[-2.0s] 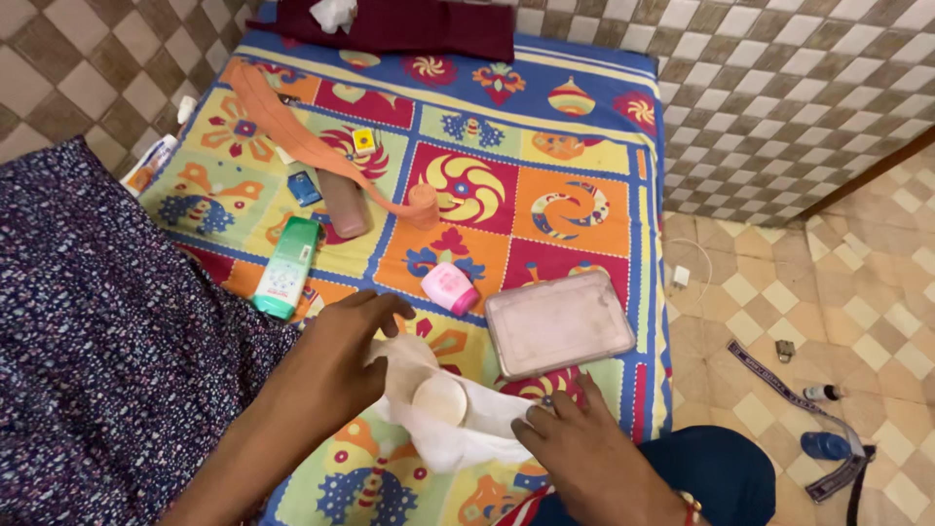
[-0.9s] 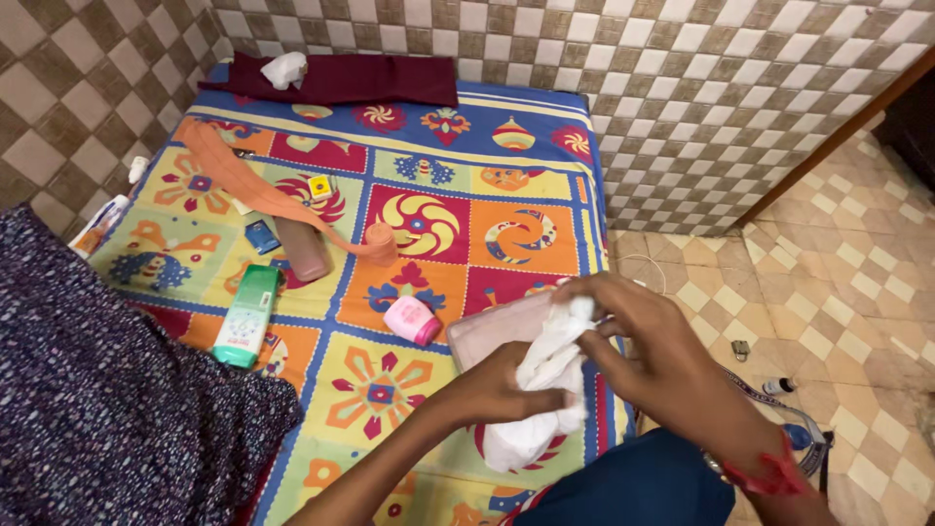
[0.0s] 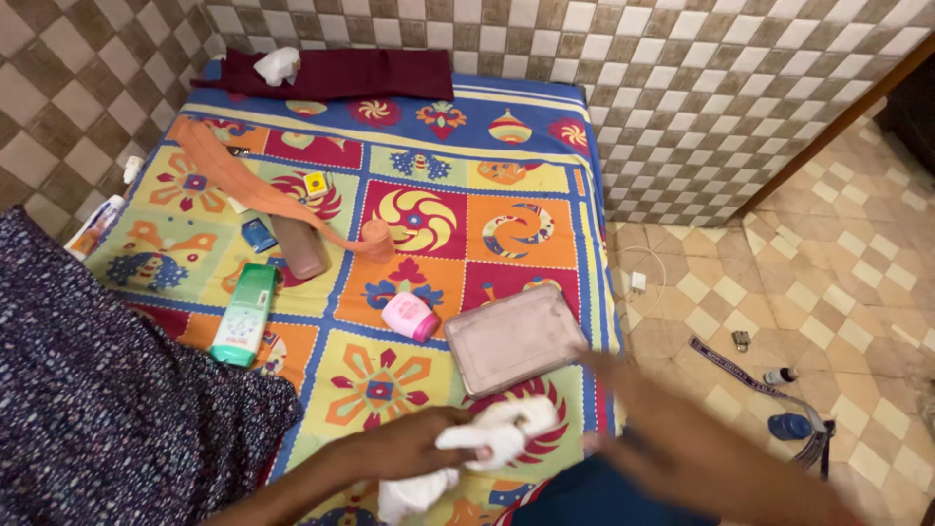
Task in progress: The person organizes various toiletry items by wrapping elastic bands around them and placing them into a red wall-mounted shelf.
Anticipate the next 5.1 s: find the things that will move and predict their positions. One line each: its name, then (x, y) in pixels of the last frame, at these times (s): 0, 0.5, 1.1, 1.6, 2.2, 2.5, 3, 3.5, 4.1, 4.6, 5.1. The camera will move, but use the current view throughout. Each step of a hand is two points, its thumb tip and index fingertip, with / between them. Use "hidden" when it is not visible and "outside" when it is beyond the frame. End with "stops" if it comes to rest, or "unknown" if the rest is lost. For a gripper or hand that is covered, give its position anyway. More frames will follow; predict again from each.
white plastic bag holding a round jar: (460, 453) (517, 501) (498, 464) (530, 446) (496, 392) (501, 461) (486, 460) (493, 474) (485, 470) (493, 480) (429, 470)
left hand: (486, 458)/(478, 440) (506, 511)/(527, 496) (499, 443)/(474, 412) (517, 439)/(524, 427) (498, 406)/(496, 406) (499, 426)/(506, 416) (489, 419)/(496, 424) (493, 444)/(497, 434) (482, 427)/(487, 424) (493, 436)/(497, 436) (453, 412)/(447, 420)
right hand: (592, 436)/(584, 363) (609, 508)/(614, 490) (554, 473)/(546, 461) (563, 423)/(556, 413) (512, 410)/(507, 391) (510, 431)/(510, 409) (508, 430)/(505, 413) (496, 441)/(494, 414) (505, 429)/(506, 413) (503, 441)/(502, 421) (456, 459)/(462, 430)

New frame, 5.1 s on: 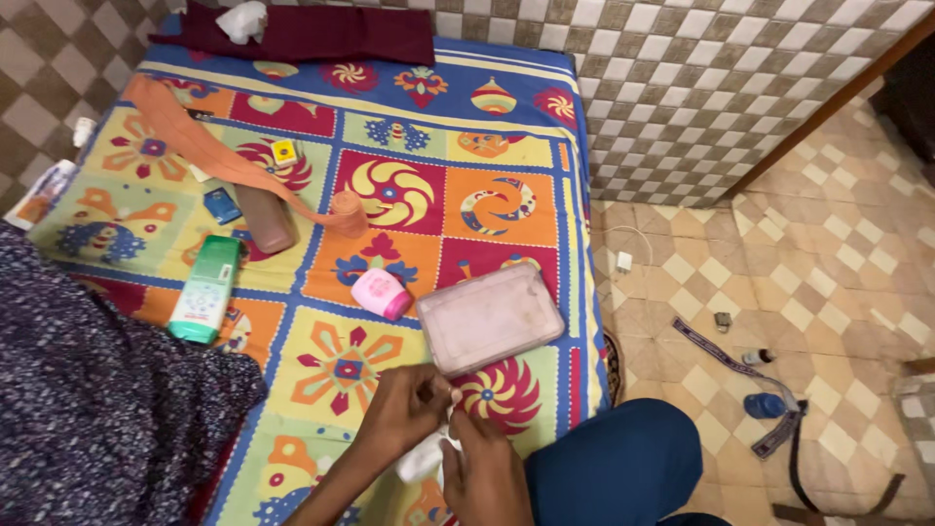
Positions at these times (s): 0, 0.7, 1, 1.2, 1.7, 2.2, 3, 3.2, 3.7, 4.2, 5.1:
white plastic bag holding a round jar: (424, 457) (443, 471) (449, 448) (451, 451) (475, 410) (493, 458) (497, 453) (492, 431) (484, 226) (476, 237) (476, 237)
left hand: (446, 397)/(440, 405) (471, 396)/(461, 402) (456, 349)/(443, 366) (471, 340)/(461, 360) (473, 396)/(485, 369) (502, 426)/(502, 413) (502, 424)/(504, 396) (494, 409)/(500, 383) (466, 208)/(460, 215) (385, 208)/(386, 198) (452, 314)/(463, 301)
right hand: (450, 445)/(455, 416) (463, 419)/(466, 426) (460, 393)/(459, 397) (469, 397)/(467, 402) (508, 368)/(504, 376) (519, 369)/(506, 389) (526, 380)/(504, 403) (528, 381)/(511, 375) (583, 365)/(549, 360) (575, 357)/(539, 364) (509, 357)/(515, 321)

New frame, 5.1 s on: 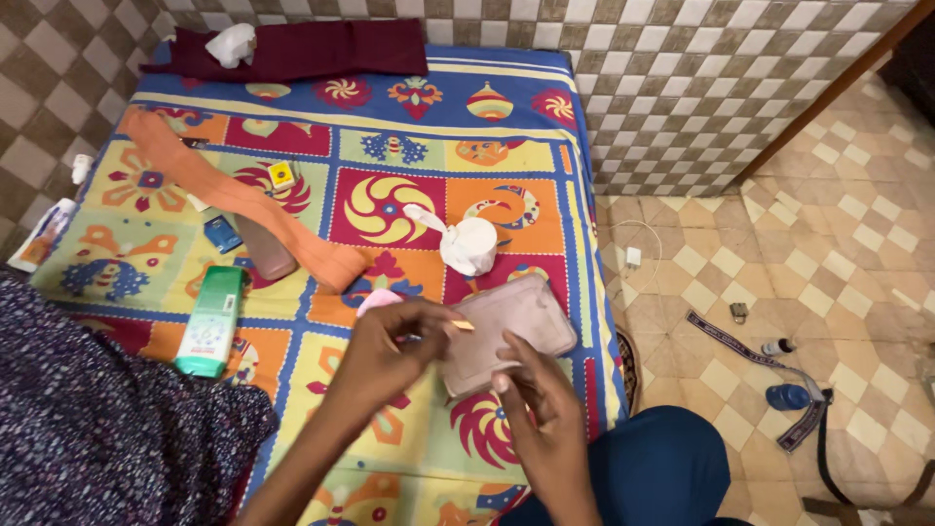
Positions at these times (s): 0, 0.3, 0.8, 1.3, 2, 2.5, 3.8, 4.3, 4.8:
orange elastic bandage: (251, 203) (251, 203) (251, 203) (251, 203) (251, 203) (251, 203) (285, 278) (335, 482) outside
small orange bandage clip: (462, 324) (460, 494) hidden hidden (424, 410) (449, 379) (456, 402) stops
left hand: (443, 338)/(455, 323) (480, 402)/(494, 379) (523, 468)/(534, 423) (516, 462)/(536, 437) (446, 374)/(447, 362) (467, 359)/(463, 359) (373, 340)/(347, 314) outside/(472, 446) (448, 377)/(471, 354)
right hand: (503, 383)/(510, 344) (506, 405)/(501, 378) (545, 461)/(555, 438) (547, 472)/(552, 457) (510, 424)/(512, 401) (498, 422)/(498, 411) (486, 437)/(487, 410) (470, 510)/(500, 417) (580, 472)/(582, 449)

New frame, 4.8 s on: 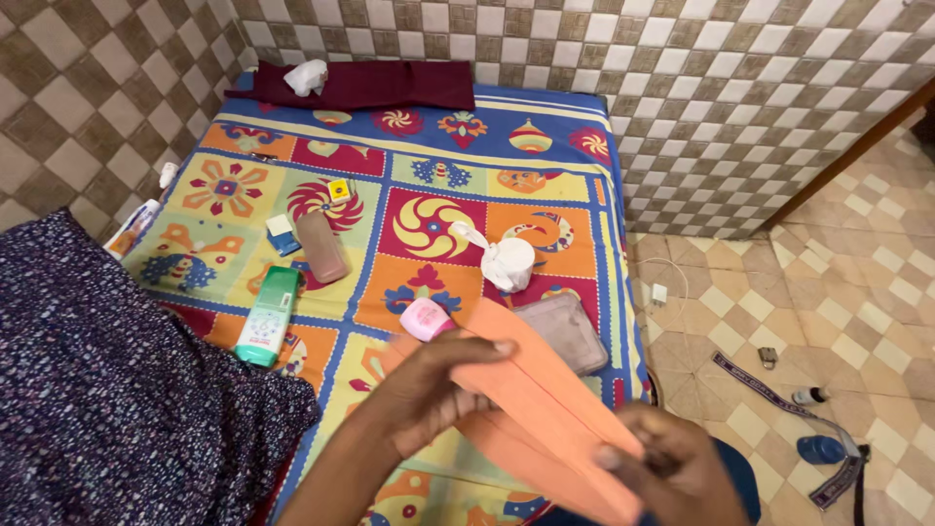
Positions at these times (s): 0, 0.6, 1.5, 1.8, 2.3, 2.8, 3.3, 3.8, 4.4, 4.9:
orange elastic bandage: (533, 409) (655, 373) (574, 351) (564, 351) (545, 300) (560, 287) (551, 284) (567, 265) (508, 216) (517, 204)
left hand: (502, 344)/(518, 334) (511, 343)/(525, 287) (508, 387)/(512, 307) (515, 385)/(518, 302) (541, 337)/(551, 268) (576, 321)/(553, 251) (570, 322)/(539, 241) (588, 290)/(562, 232) (530, 223)/(504, 196) (536, 221)/(527, 197)

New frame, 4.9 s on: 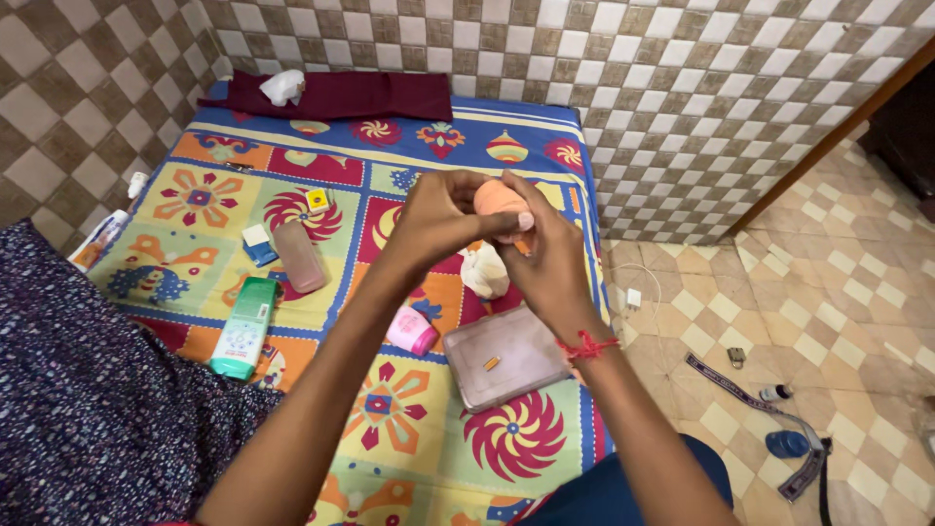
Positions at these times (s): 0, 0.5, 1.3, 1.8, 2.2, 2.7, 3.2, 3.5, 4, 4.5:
orange elastic bandage: (501, 205) (503, 234) (514, 250) (500, 247) (494, 250) (493, 265) (505, 268) (510, 284) (526, 289) (531, 294)
left hand: (518, 224)/(509, 202) (519, 243)/(492, 220) (540, 272)/(515, 222) (509, 279)/(495, 217) (506, 271)/(502, 229) (501, 281)/(501, 242) (519, 284)/(507, 243) (522, 290)/(510, 260) (537, 314)/(525, 264) (543, 331)/(526, 277)
right hand: (498, 239)/(506, 176) (495, 246)/(511, 210) (514, 268)/(530, 228) (570, 281)/(552, 235) (535, 294)/(530, 254) (514, 318)/(515, 276) (536, 320)/(531, 291) (499, 327)/(529, 290) (530, 319)/(544, 265) (537, 331)/(545, 262)

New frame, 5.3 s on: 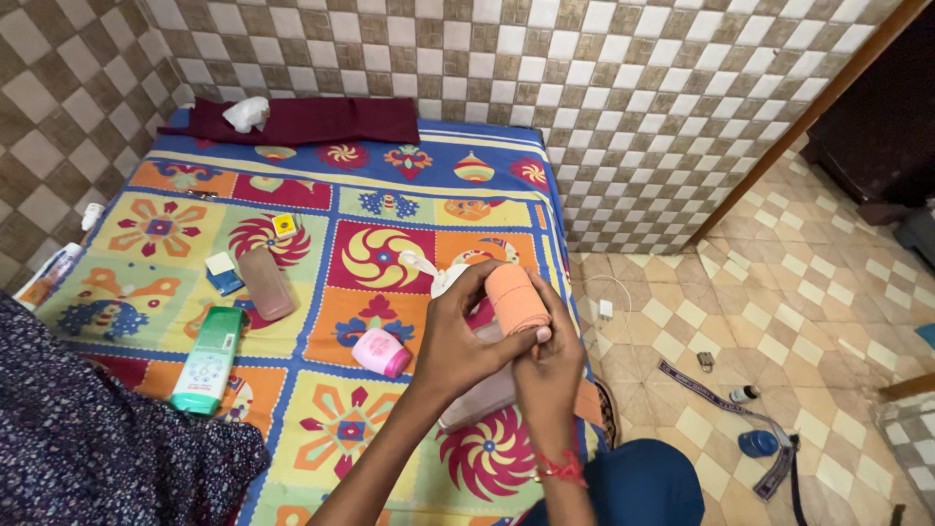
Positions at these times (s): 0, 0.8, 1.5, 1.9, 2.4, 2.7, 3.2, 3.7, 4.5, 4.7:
left hand: (540, 332)/(505, 266) (542, 329)/(500, 276) (532, 338)/(507, 273) (540, 335)/(509, 263) (558, 337)/(510, 260) (539, 344)/(496, 239) (529, 348)/(519, 275) (535, 353)/(528, 281) (526, 346)/(520, 287) (516, 335)/(507, 285)
right hand: (520, 324)/(533, 276) (505, 328)/(519, 298) (513, 351)/(528, 275) (516, 329)/(537, 273) (509, 337)/(539, 277) (538, 342)/(539, 274) (569, 341)/(569, 257) (537, 345)/(544, 278) (526, 348)/(557, 282) (495, 346)/(544, 287)

